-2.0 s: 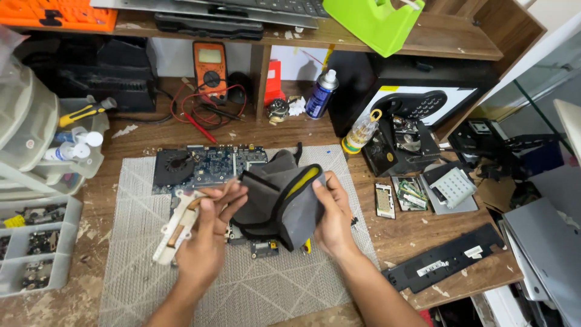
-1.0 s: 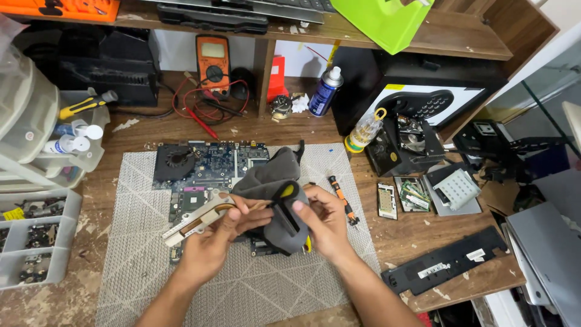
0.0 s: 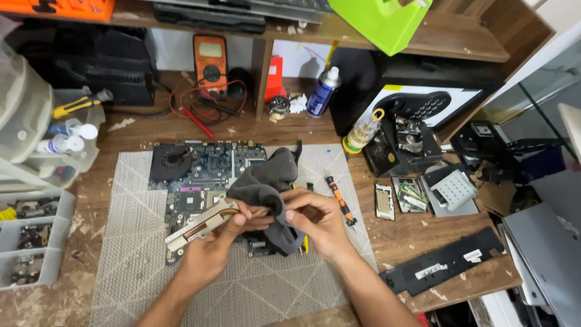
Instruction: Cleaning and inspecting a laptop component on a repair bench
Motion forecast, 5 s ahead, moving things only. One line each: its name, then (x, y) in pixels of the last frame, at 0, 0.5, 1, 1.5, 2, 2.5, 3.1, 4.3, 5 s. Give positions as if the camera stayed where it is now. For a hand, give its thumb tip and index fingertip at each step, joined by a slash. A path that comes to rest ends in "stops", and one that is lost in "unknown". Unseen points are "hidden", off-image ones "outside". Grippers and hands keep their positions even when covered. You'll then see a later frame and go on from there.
metal heatsink with copper pipe: (219, 213) (218, 212) (214, 210) (206, 207) (200, 218) (233, 201) (259, 208) (258, 193) (239, 180)
gray cleaning cloth: (272, 195) (275, 195) (274, 195) (276, 195) (277, 199) (268, 202) (270, 191) (271, 214) (274, 212)
left hand: (242, 216)/(251, 216) (240, 215)/(250, 212) (237, 212)/(245, 208) (227, 207)/(240, 207) (245, 214)/(230, 207) (239, 212)/(237, 204) (256, 219)/(252, 214) (252, 214)/(252, 209) (245, 201)/(242, 198)
right hand: (285, 215)/(284, 212) (297, 199)/(293, 193) (298, 197)/(307, 201) (296, 196)/(305, 206) (285, 206)/(295, 209) (272, 225)/(280, 226) (265, 232)/(272, 226) (266, 238)/(273, 231) (275, 211)/(275, 209)

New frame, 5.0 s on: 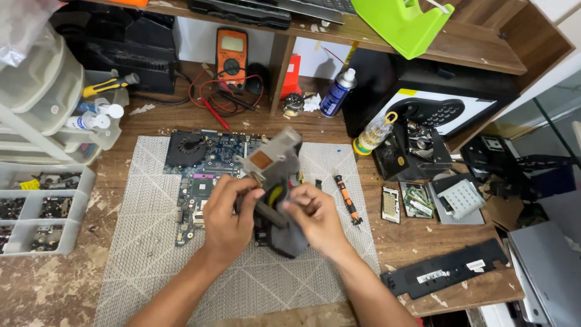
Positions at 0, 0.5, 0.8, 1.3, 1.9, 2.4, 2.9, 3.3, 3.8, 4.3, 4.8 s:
metal heatsink with copper pipe: (255, 168) (282, 182) (287, 189) (279, 186) (260, 188) (277, 194) (271, 192) (267, 192) (281, 199) (277, 198) (282, 201)
gray cleaning cloth: (284, 204) (287, 200) (276, 192) (290, 199) (294, 196) (284, 183) (284, 198) (281, 195) (291, 187) stops
left hand: (259, 188)/(256, 186) (278, 210)/(281, 200) (288, 220)/(291, 211) (281, 212)/(283, 203) (265, 208)/(274, 191) (273, 216)/(277, 221) (278, 213)/(269, 224) (265, 207)/(269, 217) (278, 214)/(278, 232) (275, 216)/(270, 229) (276, 216)/(273, 232)
right hand: (285, 203)/(285, 201) (301, 199)/(311, 199) (289, 203)/(308, 205) (309, 183)/(319, 193) (310, 188)/(311, 185) (284, 217)/(280, 211) (286, 205)/(291, 206) (275, 217)/(273, 213) (299, 198)/(305, 193) (292, 203)/(303, 198) (290, 204)/(290, 202)

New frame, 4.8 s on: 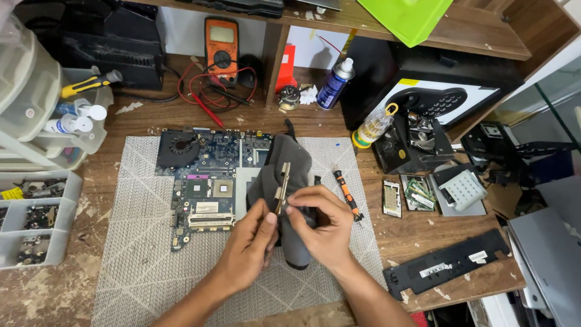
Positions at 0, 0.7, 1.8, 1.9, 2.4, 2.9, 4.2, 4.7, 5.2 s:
metal heatsink with copper pipe: (280, 202) (279, 203) (285, 203) (284, 204) (286, 207) (280, 206) (254, 222) (210, 235) (170, 233)
gray cleaning cloth: (290, 186) (292, 187) (291, 184) (290, 186) (292, 185) (292, 184) (288, 206) (262, 213) (259, 209)
left hand: (274, 218)/(271, 234) (277, 215)/(274, 233) (281, 218)/(277, 235) (280, 217)/(276, 234) (281, 220)/(275, 238) (276, 218)/(271, 234) (261, 244)/(261, 254) (209, 277)/(230, 181) (151, 260)/(211, 181)
right hand: (288, 206)/(289, 204) (285, 206)/(286, 206) (290, 212)/(294, 211) (286, 214)/(290, 214) (301, 196)/(301, 196) (285, 214)/(286, 213) (281, 191)/(278, 176) (228, 207)/(241, 181) (235, 208)/(233, 183)

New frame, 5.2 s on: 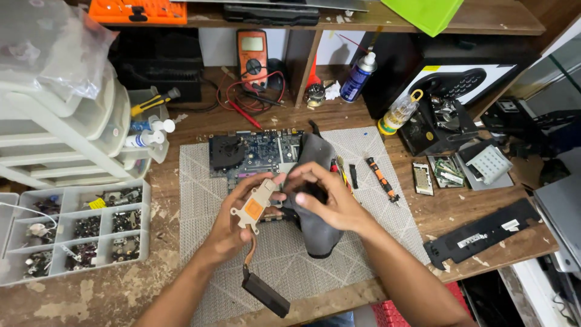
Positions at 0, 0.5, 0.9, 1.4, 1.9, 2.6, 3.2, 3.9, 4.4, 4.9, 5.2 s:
metal heatsink with copper pipe: (251, 221) (254, 223) (269, 230) (277, 228) (279, 227) (281, 225) (274, 221) (269, 215) (262, 212) stops
gray cleaning cloth: (316, 195) (317, 198) (319, 189) (318, 178) (318, 177) (314, 176) (315, 177) (316, 174) (314, 173) (316, 172) (321, 170)
left hand: (247, 241)/(271, 175) (249, 245)/(275, 178) (271, 247)/(288, 187) (282, 248)/(284, 196) (282, 242)/(285, 195) (286, 245)/(284, 193) (280, 238)/(285, 191) (271, 226)/(282, 189) (259, 220)/(279, 197) (252, 211)/(280, 192) (256, 216)/(282, 194)
right hand: (296, 197)/(289, 176) (303, 217)/(300, 203) (297, 202)/(295, 193) (294, 198)/(292, 193) (292, 197)/(291, 192) (285, 206)/(285, 198) (287, 213)/(285, 209) (287, 205)/(288, 199) (296, 189)/(299, 184) (291, 200)/(291, 199) (297, 198)/(295, 194)

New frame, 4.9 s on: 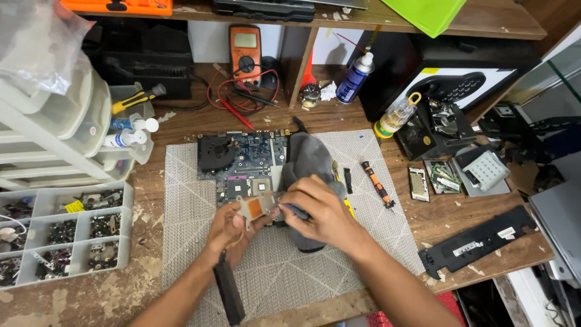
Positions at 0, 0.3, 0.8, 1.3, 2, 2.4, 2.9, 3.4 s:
metal heatsink with copper pipe: (249, 215) (251, 216) (267, 227) (268, 225) (271, 229) (274, 229) (280, 236) (258, 224)
left hand: (239, 219)/(270, 197) (242, 224)/(271, 200) (269, 243)/(271, 197) (271, 242)/(270, 195) (277, 250)/(271, 196) (279, 250)/(272, 195) (288, 260)/(282, 204) (261, 233)/(272, 195)
right hand: (281, 206)/(280, 205) (288, 205)/(285, 200) (278, 206)/(284, 205) (280, 206)/(283, 206) (278, 203)/(282, 199) (281, 201)/(283, 199) (285, 196)/(288, 193) (288, 194)/(284, 187)

